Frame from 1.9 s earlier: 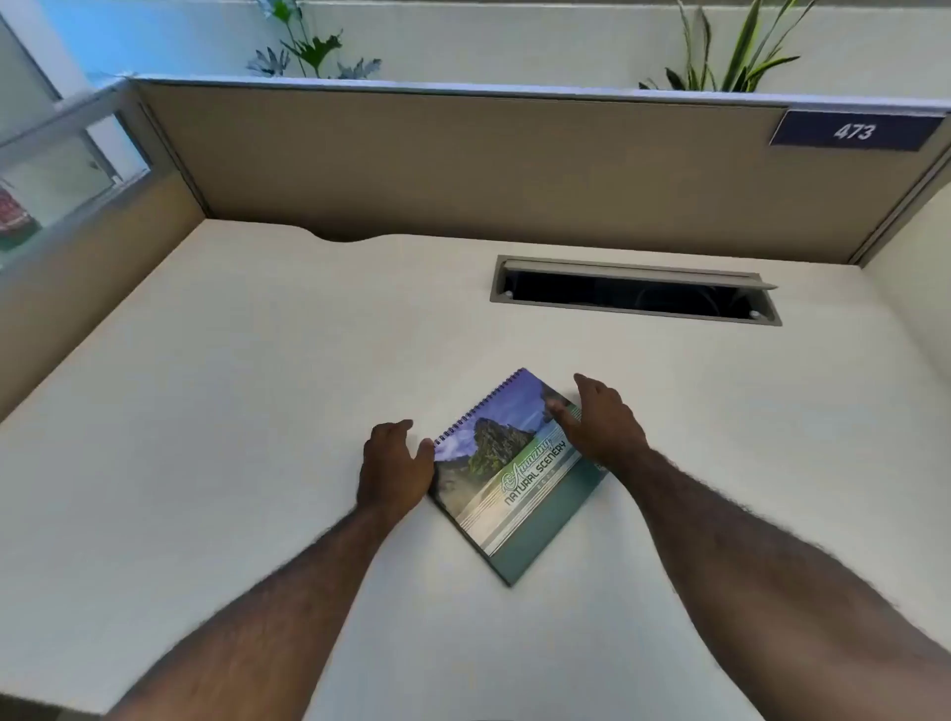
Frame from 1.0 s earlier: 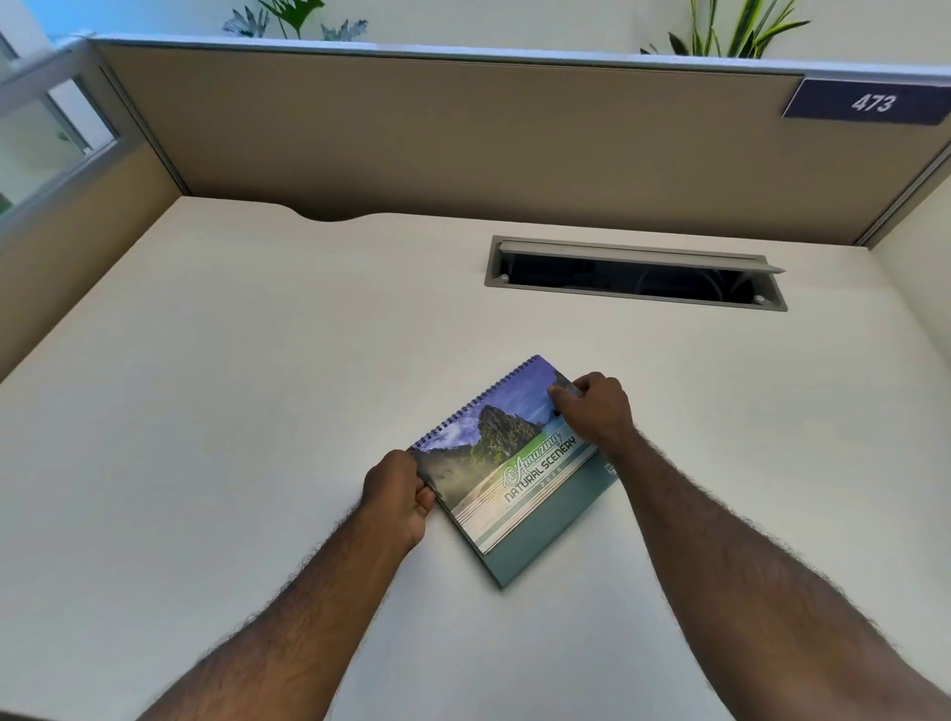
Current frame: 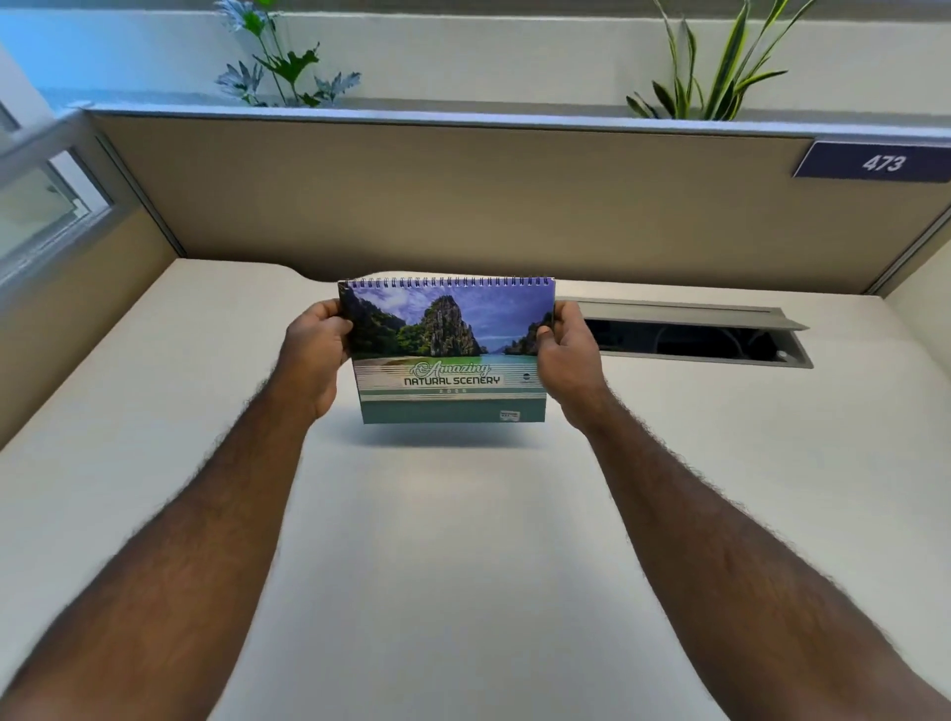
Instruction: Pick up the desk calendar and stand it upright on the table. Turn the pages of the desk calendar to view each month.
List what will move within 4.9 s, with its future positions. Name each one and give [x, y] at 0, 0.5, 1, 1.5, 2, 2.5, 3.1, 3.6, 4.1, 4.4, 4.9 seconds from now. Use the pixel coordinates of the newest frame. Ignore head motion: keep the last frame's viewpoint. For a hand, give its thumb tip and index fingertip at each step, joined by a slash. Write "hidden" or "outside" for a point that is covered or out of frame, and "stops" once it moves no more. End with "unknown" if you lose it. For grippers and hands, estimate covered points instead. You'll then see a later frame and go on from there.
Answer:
spiral-bound desk calendar: [450, 351] [414, 284] [414, 278] [413, 277] [413, 276] [408, 268] [411, 270] [416, 277] [414, 277] [413, 277] [405, 267]
left hand: [344, 329]/[361, 306] [336, 263]/[342, 243] [341, 269]/[349, 252] [341, 263]/[354, 263] [303, 242]/[355, 264] [293, 241]/[349, 251] [301, 245]/[351, 265] [304, 248]/[352, 266] [303, 249]/[353, 267] [299, 250]/[355, 272] [293, 254]/[353, 268]
right hand: [544, 332]/[533, 315] [495, 279]/[487, 269] [490, 274]/[487, 268] [472, 308]/[487, 306] [479, 290]/[478, 311] [486, 232]/[485, 243] [509, 142]/[479, 180] [510, 251]/[521, 251] [478, 298]/[486, 313] [487, 296]/[493, 309] [517, 162]/[473, 190]

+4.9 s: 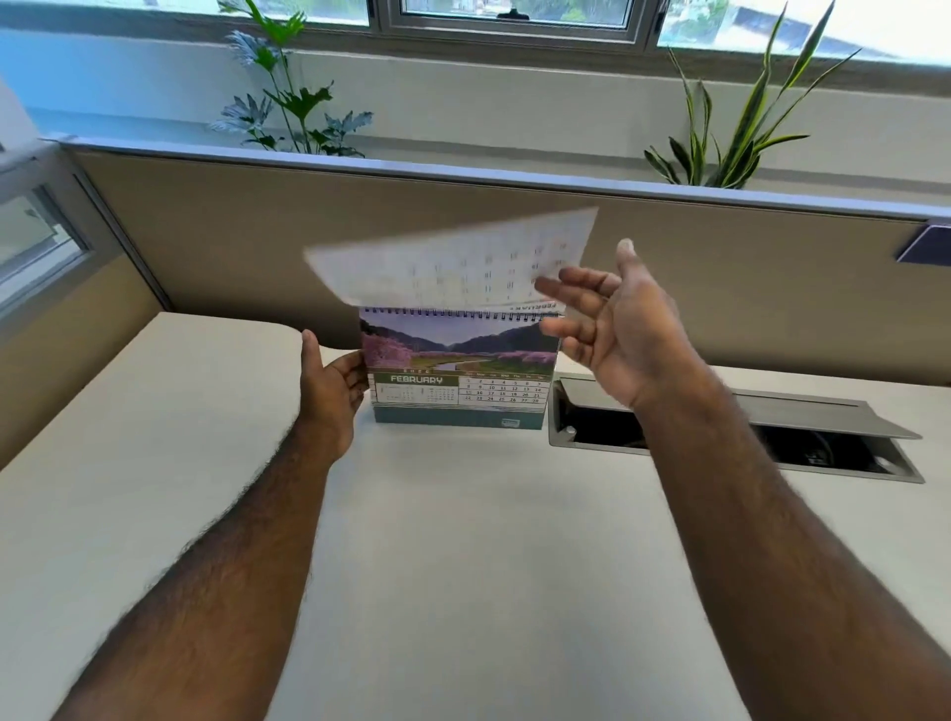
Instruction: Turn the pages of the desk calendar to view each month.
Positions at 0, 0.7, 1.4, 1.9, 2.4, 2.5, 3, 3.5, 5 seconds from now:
right hand: [622, 248]/[558, 278] [570, 315]/[559, 340] [542, 388]/[548, 404] [558, 378]/[565, 401] [627, 217]/[544, 253] [602, 227]/[549, 260] [569, 323]/[553, 352] [509, 393]/[532, 390] [590, 303]/[561, 329]

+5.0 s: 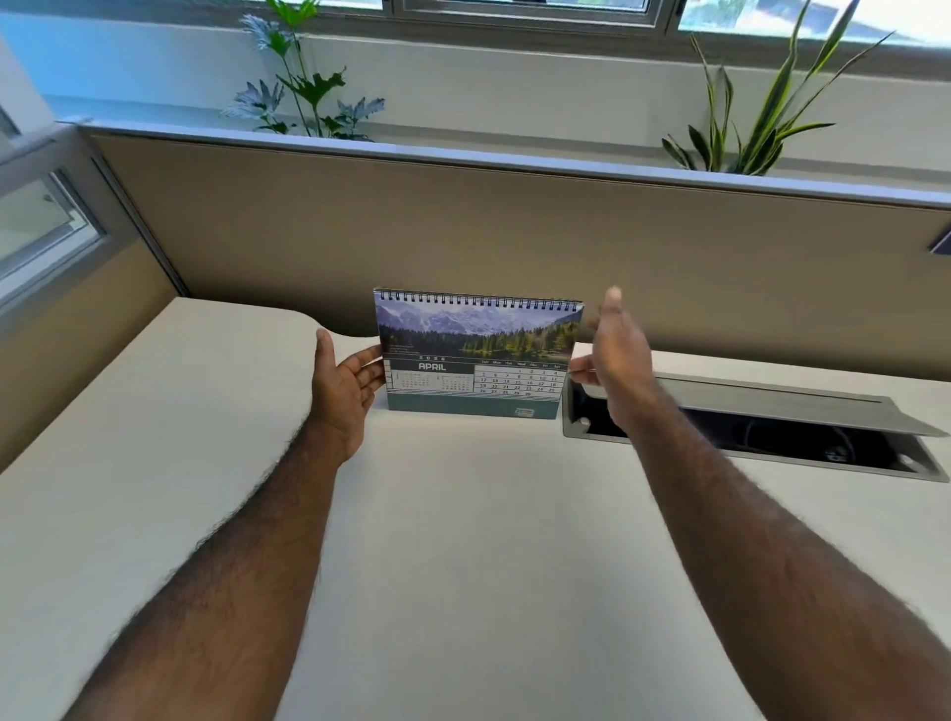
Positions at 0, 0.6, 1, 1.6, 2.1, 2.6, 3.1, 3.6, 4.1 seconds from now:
left hand: [323, 333]/[390, 343] [330, 334]/[390, 346] [330, 338]/[387, 347] [328, 333]/[393, 347] [322, 333]/[385, 346] [325, 336]/[385, 347] [330, 340]/[383, 351] [353, 347]/[395, 362] [382, 369]/[390, 361]
right hand: [610, 292]/[579, 319] [509, 397]/[540, 384] [549, 384]/[564, 396] [571, 381]/[572, 407] [646, 231]/[572, 261] [606, 311]/[572, 340] [534, 394]/[552, 388] [573, 354]/[572, 373] [608, 234]/[589, 245]

